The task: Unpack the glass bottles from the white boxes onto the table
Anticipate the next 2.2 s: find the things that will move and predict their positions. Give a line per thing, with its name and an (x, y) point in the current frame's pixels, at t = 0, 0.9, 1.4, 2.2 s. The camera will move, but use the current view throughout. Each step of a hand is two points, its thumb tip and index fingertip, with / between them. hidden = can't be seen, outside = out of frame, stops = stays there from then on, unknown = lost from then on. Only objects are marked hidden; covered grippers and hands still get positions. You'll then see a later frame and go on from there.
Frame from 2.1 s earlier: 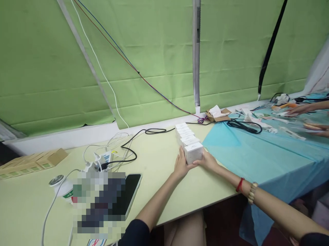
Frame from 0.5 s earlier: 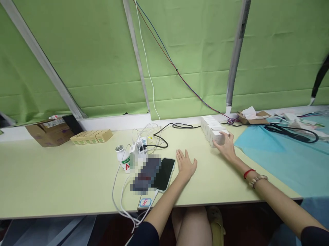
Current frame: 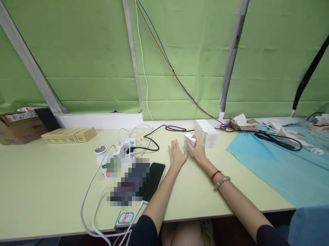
small white box: (190, 141) (187, 145) (184, 142) (182, 147)
left hand: (185, 151)/(176, 140) (193, 152)/(179, 140) (189, 149)/(177, 138) (186, 149)/(179, 140)
right hand: (190, 141)/(192, 138) (206, 139)/(208, 132) (188, 143)/(186, 138) (186, 149)/(184, 147)

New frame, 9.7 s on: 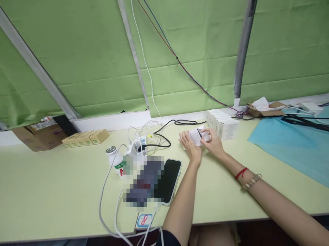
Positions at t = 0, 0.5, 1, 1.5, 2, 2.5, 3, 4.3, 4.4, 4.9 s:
small white box: (196, 137) (195, 138) (195, 140) (194, 141) (192, 141) (189, 144) (189, 145) (188, 147) stops
left hand: (198, 138)/(188, 131) (196, 142)/(191, 131) (201, 149)/(194, 132) (205, 143)/(202, 132) (206, 145)/(199, 134) (204, 145)/(196, 137) (205, 146)/(197, 138) (203, 142)/(191, 141) stops
right hand: (203, 138)/(202, 133) (201, 140)/(199, 134) (204, 143)/(201, 140) (204, 141)/(201, 138) (210, 132)/(208, 134) (207, 137)/(208, 138) (212, 139)/(211, 135) (207, 143)/(202, 141) (206, 144)/(202, 145) (210, 143)/(207, 141)

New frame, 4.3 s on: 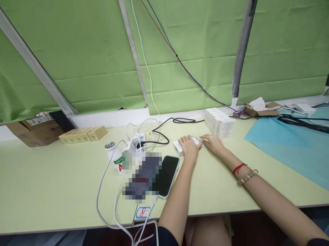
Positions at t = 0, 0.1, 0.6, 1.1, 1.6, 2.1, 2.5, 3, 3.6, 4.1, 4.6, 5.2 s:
left hand: (200, 140)/(189, 138) (200, 140)/(189, 138) (199, 141)/(189, 139) (198, 141)/(189, 139) (199, 141)/(190, 139) (199, 141)/(190, 139) (199, 141)/(190, 139) (199, 141)/(190, 139) (199, 141)/(190, 139) (198, 139)/(193, 139) (196, 138)/(196, 138) (198, 137)/(198, 138)
right hand: (204, 140)/(200, 139) (203, 142)/(199, 142) (207, 141)/(204, 139) (207, 141)/(204, 139) (207, 141)/(204, 142) (206, 143)/(205, 143) (209, 133)/(208, 133) (209, 137)/(208, 137) (207, 140)/(209, 144) (201, 135)/(203, 140) (201, 144)/(197, 143) (200, 146)/(202, 147)

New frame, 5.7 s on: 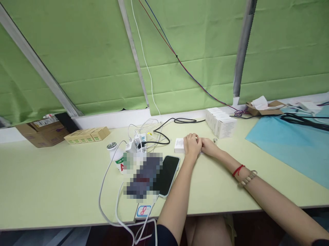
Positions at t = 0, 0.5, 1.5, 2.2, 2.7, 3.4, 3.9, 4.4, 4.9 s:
small white box: (186, 146) (185, 145) (189, 140) (185, 137) (183, 138) (182, 138) (180, 138) stops
clear glass bottle: hidden hidden hidden (204, 131) (205, 131) (204, 132) (205, 131) (204, 137) (202, 140)
left hand: (197, 137)/(199, 138) (197, 137)/(198, 137) (197, 142)/(203, 131) (189, 141)/(193, 129) (189, 142)/(188, 131) (197, 138)/(199, 128) (194, 138)/(196, 128) (191, 136)/(188, 127) (191, 136)/(189, 129)
right hand: (201, 146)/(196, 146) (200, 145)/(195, 144) (202, 136)/(199, 135) (206, 128)/(204, 129) (207, 127)/(206, 129) (207, 128)/(205, 129) (213, 126)/(210, 126) (208, 129)/(206, 130) (205, 131)/(202, 133)

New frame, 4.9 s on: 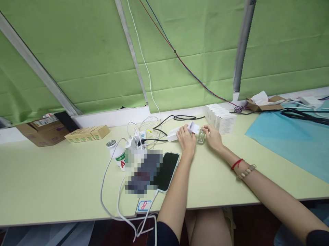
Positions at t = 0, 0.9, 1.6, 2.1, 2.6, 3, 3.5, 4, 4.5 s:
white cardboard insert: (194, 128) (193, 128) (193, 128) (195, 127) (195, 125) (198, 124) (199, 122) (199, 120) (198, 119)
left hand: (190, 133)/(188, 126) (190, 132)/(188, 125) (190, 133)/(187, 125) (193, 132)/(193, 126) (189, 135)/(188, 126) (190, 140)/(189, 134) (189, 139)/(190, 128) (189, 137)/(192, 127) (187, 135)/(193, 127)
right hand: (204, 128)/(201, 129) (205, 133)/(204, 122) (202, 129)/(204, 121) (197, 131)/(198, 129) (201, 127)/(199, 126) (204, 125)/(201, 124) (202, 126)/(199, 126) stops

